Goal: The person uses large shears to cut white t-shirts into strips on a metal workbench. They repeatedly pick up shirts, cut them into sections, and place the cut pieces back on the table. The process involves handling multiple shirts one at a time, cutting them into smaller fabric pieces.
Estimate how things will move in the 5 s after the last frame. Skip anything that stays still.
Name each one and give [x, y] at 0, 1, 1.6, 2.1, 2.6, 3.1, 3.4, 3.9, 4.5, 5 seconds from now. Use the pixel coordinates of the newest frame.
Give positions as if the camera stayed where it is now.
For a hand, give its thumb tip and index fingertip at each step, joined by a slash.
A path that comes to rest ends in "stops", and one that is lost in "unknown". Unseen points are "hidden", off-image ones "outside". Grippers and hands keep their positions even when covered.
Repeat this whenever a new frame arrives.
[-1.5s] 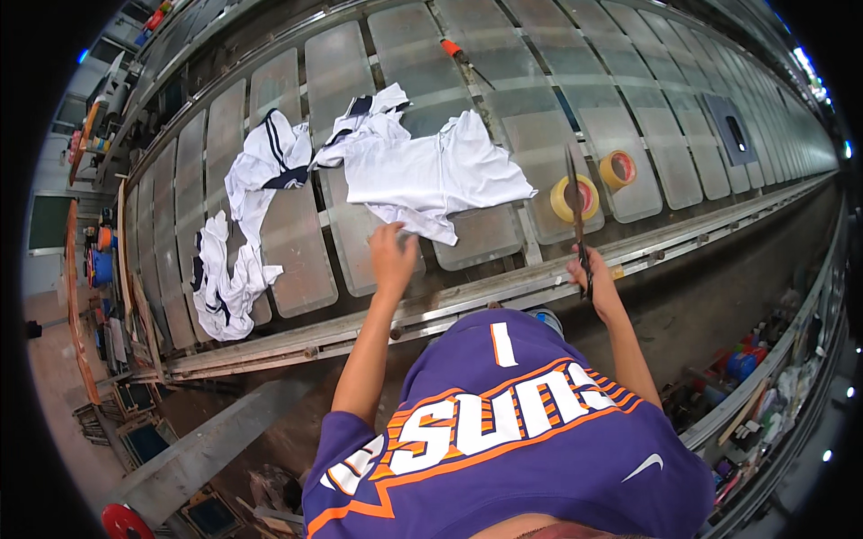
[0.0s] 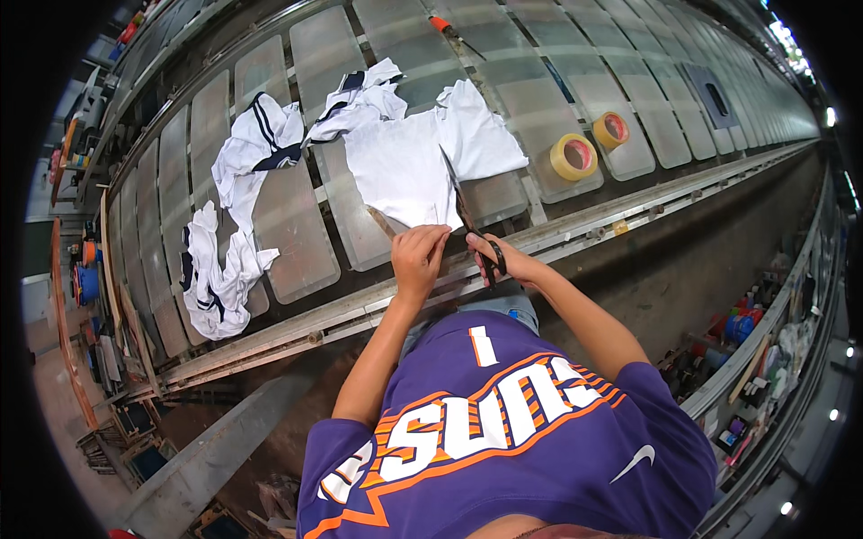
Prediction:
large black-handled shears: [471, 226] [464, 200] [461, 160] [498, 193] [467, 194] [357, 196] [341, 159] [415, 178] [480, 191] [449, 192]
white fabric piece: [411, 164] [402, 181] [400, 193] [365, 215] [327, 192] [274, 82] [328, 110] [370, 162] [370, 167] [366, 190]
left hand: [444, 236]/[445, 229] [430, 251]/[432, 246] [393, 265]/[395, 260] [338, 270]/[307, 238] [309, 201]/[299, 196] [259, 61]/[255, 81] [304, 113]/[289, 119] [231, 56]/[227, 64] [338, 158]/[326, 157] [347, 185]/[343, 186]
right hand: [469, 237]/[470, 254] [456, 204]/[465, 223] [458, 166]/[462, 184] [504, 199]/[494, 219] [484, 230]/[476, 224] [393, 233]/[364, 246] [356, 192]/[353, 216] [421, 218]/[419, 217] [481, 221]/[480, 229] [458, 230]/[456, 234]

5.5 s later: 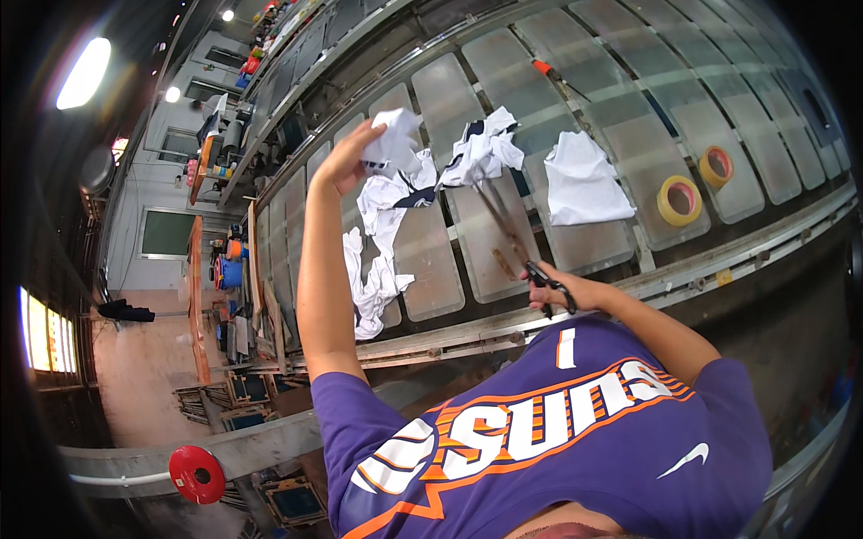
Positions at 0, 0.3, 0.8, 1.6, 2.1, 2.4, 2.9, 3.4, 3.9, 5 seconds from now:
large black-handled shears: [519, 252] [485, 229] [480, 219] [489, 235] [550, 256] [656, 255] [686, 274] [655, 238] [621, 252] [551, 245]
white fabric piece: [394, 143] [443, 102] [452, 183] [452, 210] [473, 214] [482, 178] hidden hidden hidden hidden
white fabric piece: [584, 182] [584, 182] [584, 182] [584, 182] [584, 182] [584, 182] [584, 183] [525, 72] [492, 213] [461, 227]
left hand: [386, 128]/[387, 120] [424, 124]/[419, 113] [447, 184]/[419, 164] [470, 215]/[460, 201] [468, 212]/[453, 187] [477, 186]/[472, 188] [566, 148]/[548, 136] [507, 83]/[491, 74] [502, 227]/[471, 239] [427, 234]/[419, 224]
right hand: [530, 295]/[525, 279] [498, 291]/[487, 262] [492, 264]/[497, 255] [498, 274]/[508, 272] [549, 276]/[552, 274] [645, 284]/[641, 281] [675, 308]/[674, 303] [648, 283]/[649, 268] [622, 303]/[625, 285] [566, 301]/[563, 273]

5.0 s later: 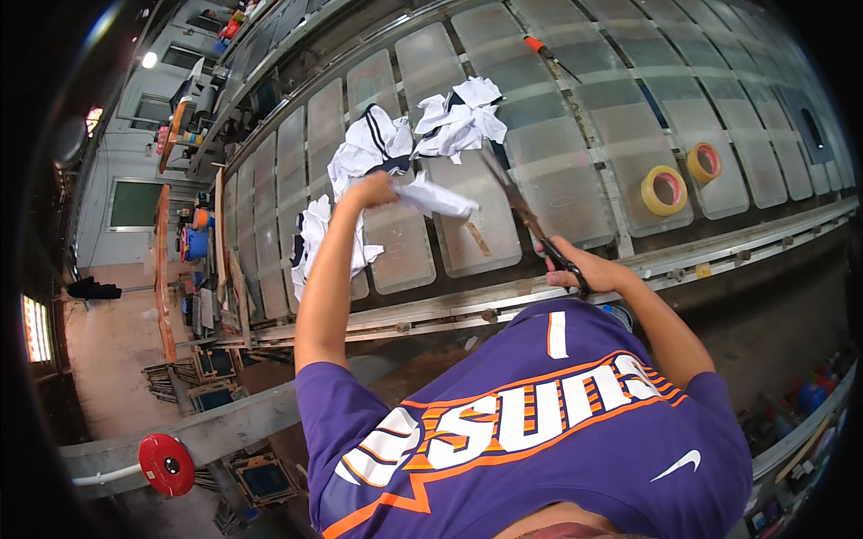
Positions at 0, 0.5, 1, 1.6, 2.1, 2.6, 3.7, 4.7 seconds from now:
large black-handled shears: [530, 222] [434, 223] [461, 209] [586, 213] [582, 221] [526, 215] [470, 188] [480, 229]
white fabric piece: [434, 198] [420, 133] [461, 180] [490, 200] [486, 208] [422, 180] [450, 124] [455, 185]
left hand: [398, 204]/[389, 194] [380, 127]/[373, 123] [386, 139]/[394, 134] [467, 183]/[495, 160] [460, 207]/[470, 187] [419, 174]/[413, 159] [435, 125]/[428, 122] [454, 211]/[451, 208]
right hand: [544, 281]/[541, 252] [456, 263]/[438, 264] [462, 248]/[469, 246] [580, 240]/[566, 241] [578, 243]/[565, 247] [532, 268]/[524, 244] [475, 224]/[480, 236] [491, 264]/[508, 266]

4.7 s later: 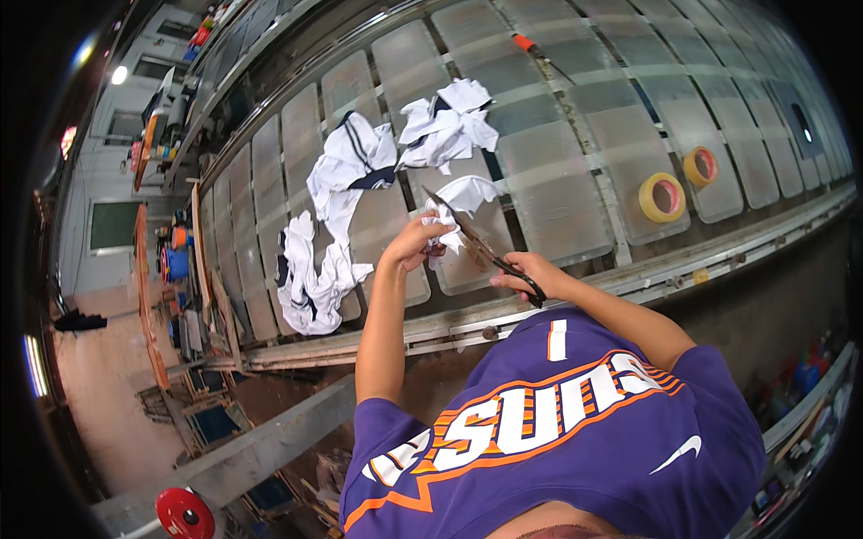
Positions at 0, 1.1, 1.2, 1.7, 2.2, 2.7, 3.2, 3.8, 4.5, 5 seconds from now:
large black-handled shears: [479, 245] [625, 253] [624, 255] [607, 241] [599, 227] [477, 182] outside [638, 227] [640, 267] [625, 287]
white fabric piece: [456, 205] [436, 134] [436, 134] hidden hidden hidden hidden hidden hidden hidden
white shirt with navy trim: [349, 164] [349, 164] [349, 164] [345, 177] [326, 180] [345, 201] [527, 51] [565, 195] [580, 182] [568, 187]
left hand: [451, 225]/[446, 222] [448, 141]/[433, 131] [441, 146]/[427, 137] [399, 189]/[393, 184] [310, 156]/[305, 146] [209, 117]/[201, 85] outside [479, 272]/[486, 264] [563, 173]/[556, 158] [569, 227]/[563, 224]
right hand: [493, 282]/[508, 282] [622, 285]/[626, 289] [623, 287]/[627, 291] [606, 273]/[613, 275] [594, 273]/[604, 256] [465, 268]/[477, 208] [649, 35]/[663, 22] [631, 260]/[646, 240] [632, 309]/[635, 292] [628, 341]/[632, 324]

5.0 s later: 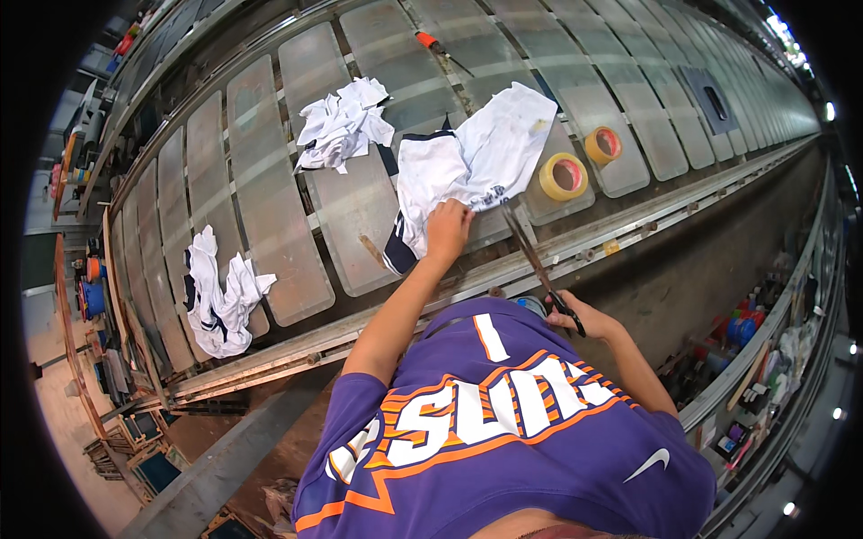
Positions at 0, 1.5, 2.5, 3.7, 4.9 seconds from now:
large black-handled shears: [537, 267] [482, 234] [448, 204] [443, 208] [388, 236]
white shirt with navy trim: [469, 172] [475, 164] [455, 169] [399, 213] [411, 206]
left hand: [473, 215]/[466, 212] [462, 222]/[459, 221] [438, 242]/[438, 243] [378, 273]/[372, 272] [358, 223]/[357, 228]
right hand: [548, 318]/[548, 302] [496, 251]/[490, 275] [453, 220]/[460, 238] [467, 219]/[475, 226] [405, 260]/[409, 258]

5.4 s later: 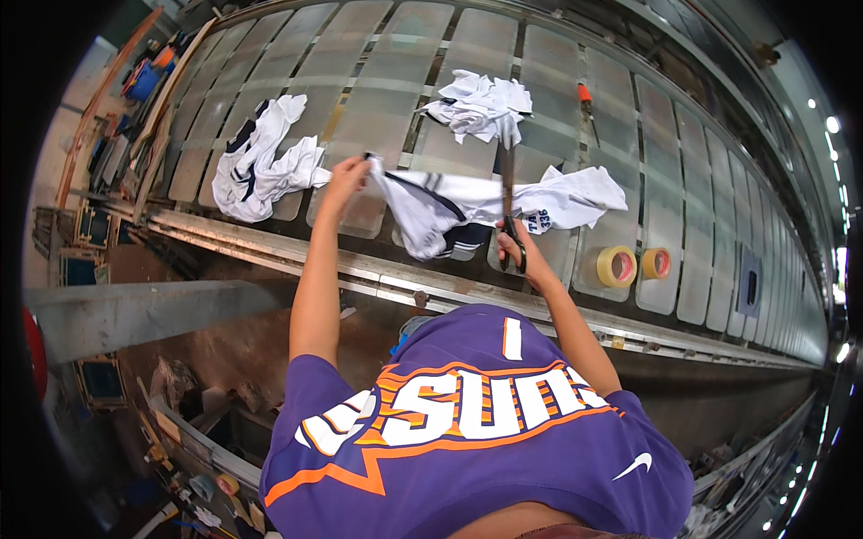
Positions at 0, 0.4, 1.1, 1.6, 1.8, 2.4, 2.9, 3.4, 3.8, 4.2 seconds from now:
large black-handled shears: [508, 202] [549, 280] [510, 239] [511, 226] [535, 224] [583, 256] [584, 247] [513, 208] [689, 105] [703, 186]
white shirt with navy trim: [458, 205] [474, 194] [466, 202] [434, 199] [374, 166] [365, 173] stops
white fabric piece with blue print: hidden hidden hidden hidden [558, 200] [558, 195] [479, 231] [482, 227] [524, 63] [545, 162]
left hand: [373, 168]/[374, 169] [496, 233]/[491, 194] [488, 228]/[495, 224] [455, 217]/[461, 210] [339, 153]/[336, 143] [536, 231]/[539, 223] [393, 193]/[397, 194] [421, 204]/[416, 210] [373, 8]/outside [491, 254]/[504, 242]
right hand: [498, 235]/[499, 229] [550, 312]/[546, 318] [514, 254]/[518, 275] [511, 241]/[506, 253] [533, 239]/[521, 249] [559, 280]/[572, 277] [556, 266]/[567, 261] [514, 241]/[526, 235] [679, 80]/[682, 81] [673, 203]/[675, 204]

